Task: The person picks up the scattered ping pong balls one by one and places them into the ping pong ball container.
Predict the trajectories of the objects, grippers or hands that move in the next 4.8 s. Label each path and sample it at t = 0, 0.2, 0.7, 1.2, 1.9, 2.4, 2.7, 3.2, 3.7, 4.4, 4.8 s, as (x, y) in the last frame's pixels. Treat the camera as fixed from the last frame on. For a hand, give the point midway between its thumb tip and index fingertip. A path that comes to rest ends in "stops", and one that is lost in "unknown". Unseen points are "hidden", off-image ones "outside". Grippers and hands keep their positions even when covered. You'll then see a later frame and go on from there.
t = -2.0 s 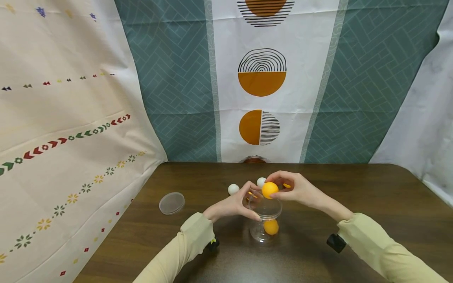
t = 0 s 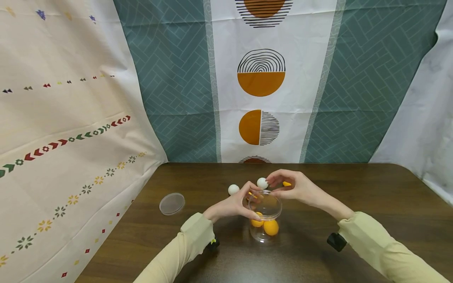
right hand: (268, 189) (270, 188) (277, 182) (282, 179) (286, 177) (290, 177) (292, 177) stops

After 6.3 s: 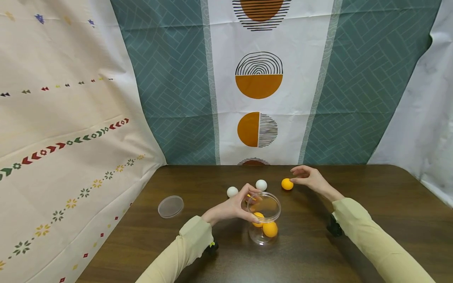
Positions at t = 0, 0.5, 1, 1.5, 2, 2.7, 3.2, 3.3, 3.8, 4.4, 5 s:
right hand: (291, 175) (289, 176) (288, 178) (286, 179) stops

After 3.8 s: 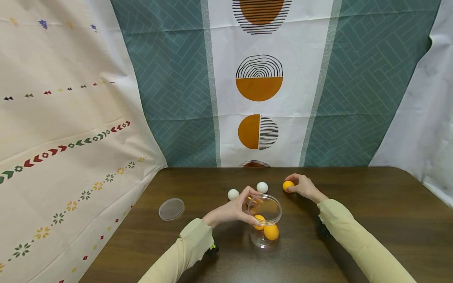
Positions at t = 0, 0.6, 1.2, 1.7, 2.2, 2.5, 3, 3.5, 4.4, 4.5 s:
orange ping pong ball: (288, 186) (290, 185) (288, 184) (287, 183) (285, 181) (282, 182) (279, 181) (275, 183) (273, 186) (272, 188)
right hand: (285, 185) (286, 184) (285, 182) (283, 181) (281, 180) (279, 180) (275, 179) (272, 181) (270, 186) (270, 188)

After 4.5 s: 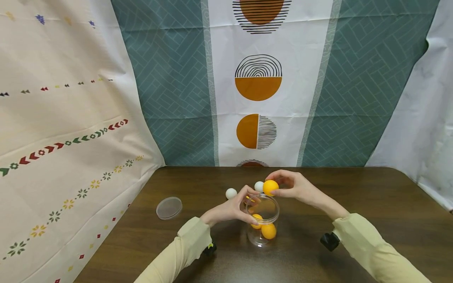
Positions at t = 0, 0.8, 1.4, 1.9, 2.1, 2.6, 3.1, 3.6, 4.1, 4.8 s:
orange ping pong ball: (270, 188) (268, 192) (267, 193) (261, 219) (265, 215) stops
right hand: (268, 187) (265, 192) (265, 193) (265, 193) (265, 193) (266, 191) (271, 194) (272, 202) (269, 207) (264, 208)

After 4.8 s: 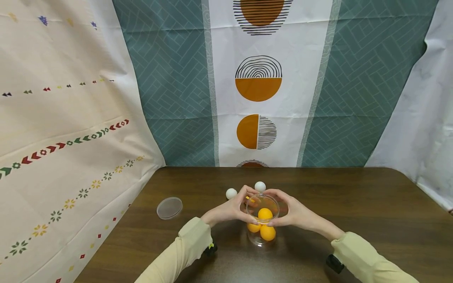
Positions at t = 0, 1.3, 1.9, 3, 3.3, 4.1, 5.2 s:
left hand: (255, 207) (248, 200) (235, 187) (228, 185) (228, 186) (229, 188) (232, 191)

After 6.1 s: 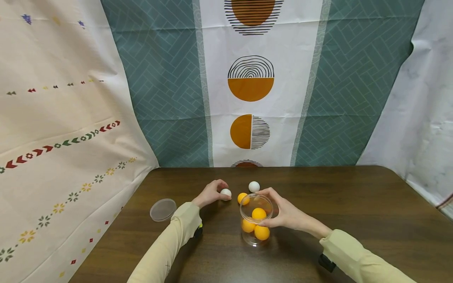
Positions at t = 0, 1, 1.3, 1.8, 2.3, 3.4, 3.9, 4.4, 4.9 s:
white ping pong ball: (226, 194) (223, 194) (222, 190) (222, 188) (228, 186) (240, 184) (244, 187) (251, 195) (252, 198)
left hand: (227, 193) (224, 193) (223, 190) (223, 187) (228, 184) (240, 183) (245, 187) (251, 194) (253, 198)

